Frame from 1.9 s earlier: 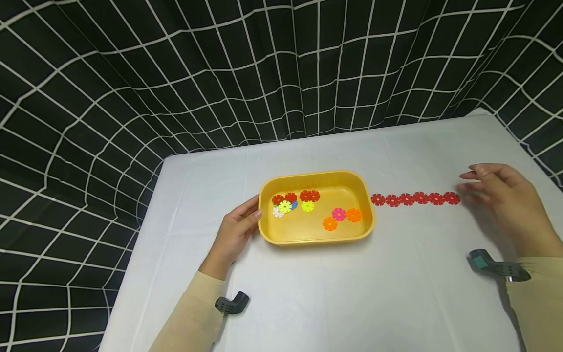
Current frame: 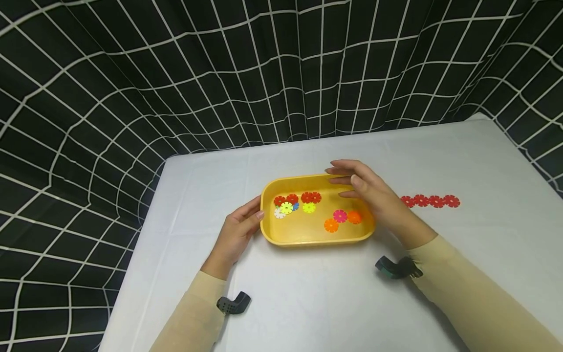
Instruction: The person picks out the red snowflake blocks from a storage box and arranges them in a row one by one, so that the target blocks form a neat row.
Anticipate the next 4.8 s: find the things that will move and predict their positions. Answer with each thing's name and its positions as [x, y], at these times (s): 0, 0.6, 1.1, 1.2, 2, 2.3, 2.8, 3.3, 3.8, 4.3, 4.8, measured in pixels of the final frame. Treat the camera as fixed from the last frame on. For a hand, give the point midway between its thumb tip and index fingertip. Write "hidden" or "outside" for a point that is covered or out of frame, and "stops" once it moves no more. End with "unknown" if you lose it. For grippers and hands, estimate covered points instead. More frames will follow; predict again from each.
red snowflake block: [307, 198] [307, 198] [307, 198] [307, 198] [312, 200] [310, 196] [312, 194] [313, 188] [320, 185] [349, 183] [383, 183]
right hand: [344, 170] [316, 170] [308, 189] [310, 194] [316, 204] [315, 198] [317, 193] [320, 186] [328, 182] [355, 177] [390, 178]

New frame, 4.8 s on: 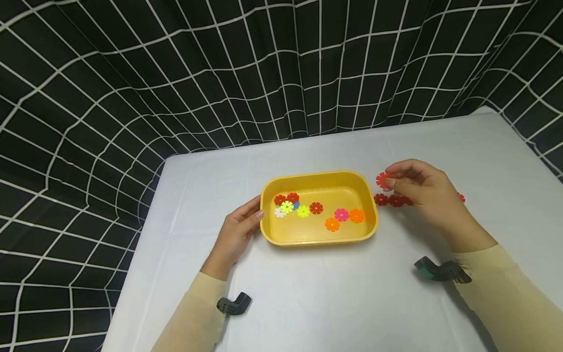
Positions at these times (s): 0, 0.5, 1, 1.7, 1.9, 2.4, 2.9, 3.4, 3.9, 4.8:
red snowflake block: [384, 181] [411, 181] [444, 178] [474, 187] [473, 192] [472, 197] stops
right hand: [392, 176] [421, 178] [451, 174] [482, 183] [485, 186] [484, 190] [487, 187] [490, 184] [487, 172] [433, 173]

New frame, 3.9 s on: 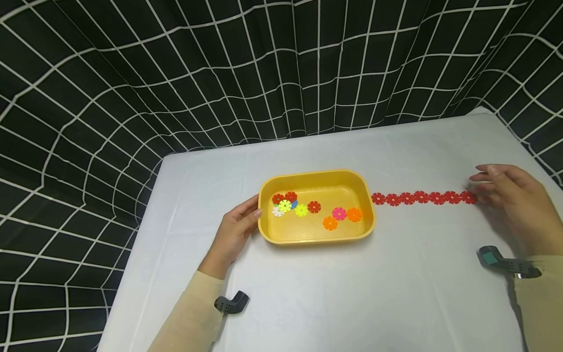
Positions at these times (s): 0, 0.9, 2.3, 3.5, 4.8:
right hand: [483, 172] [430, 172] [322, 175] [317, 203] [318, 199]

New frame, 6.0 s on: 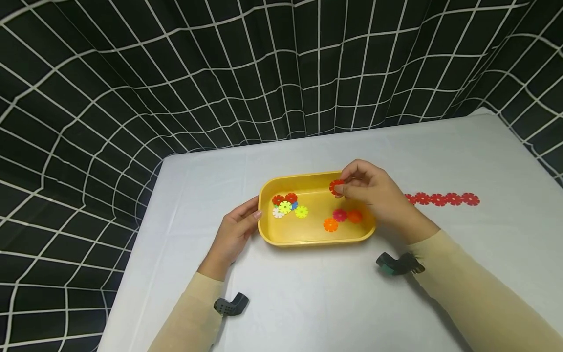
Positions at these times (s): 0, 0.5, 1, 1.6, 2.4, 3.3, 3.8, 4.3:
red snowflake block: [337, 188] [377, 182] [417, 178] [462, 173] [495, 191] [487, 198] stops
right hand: [344, 184] [384, 178] [424, 176] [467, 170] [502, 182] [500, 188] [505, 184] [521, 170]

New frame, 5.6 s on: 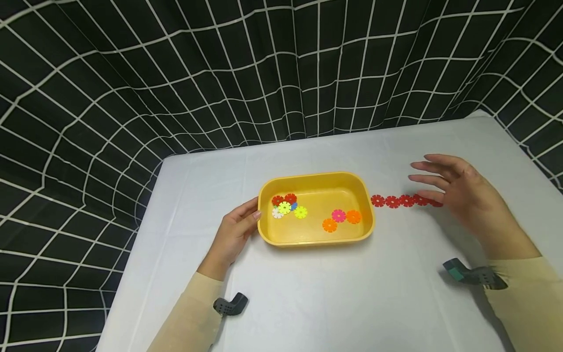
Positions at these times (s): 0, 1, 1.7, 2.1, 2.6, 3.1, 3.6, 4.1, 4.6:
right hand: [442, 160] [336, 175] [293, 168] [290, 179] [287, 199] [296, 201] [294, 198] [296, 196] [298, 191]

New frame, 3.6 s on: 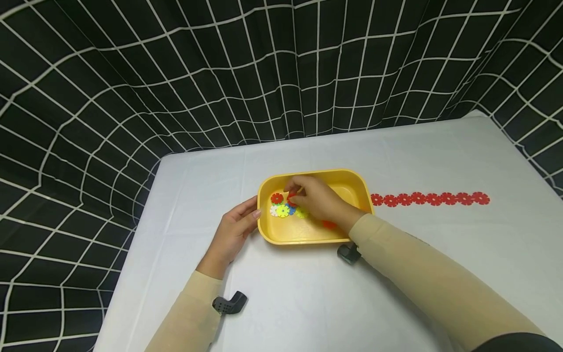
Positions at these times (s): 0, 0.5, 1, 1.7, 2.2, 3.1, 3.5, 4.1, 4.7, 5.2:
red snowflake block: [293, 198] [295, 201] [292, 193] [312, 184] [343, 179] [409, 175] [432, 177] [482, 178] [500, 190] [496, 196]
right hand: [293, 196] [295, 195] [298, 190] [319, 179] [349, 175] [415, 169] [439, 173] [489, 172] [511, 182] [507, 190]

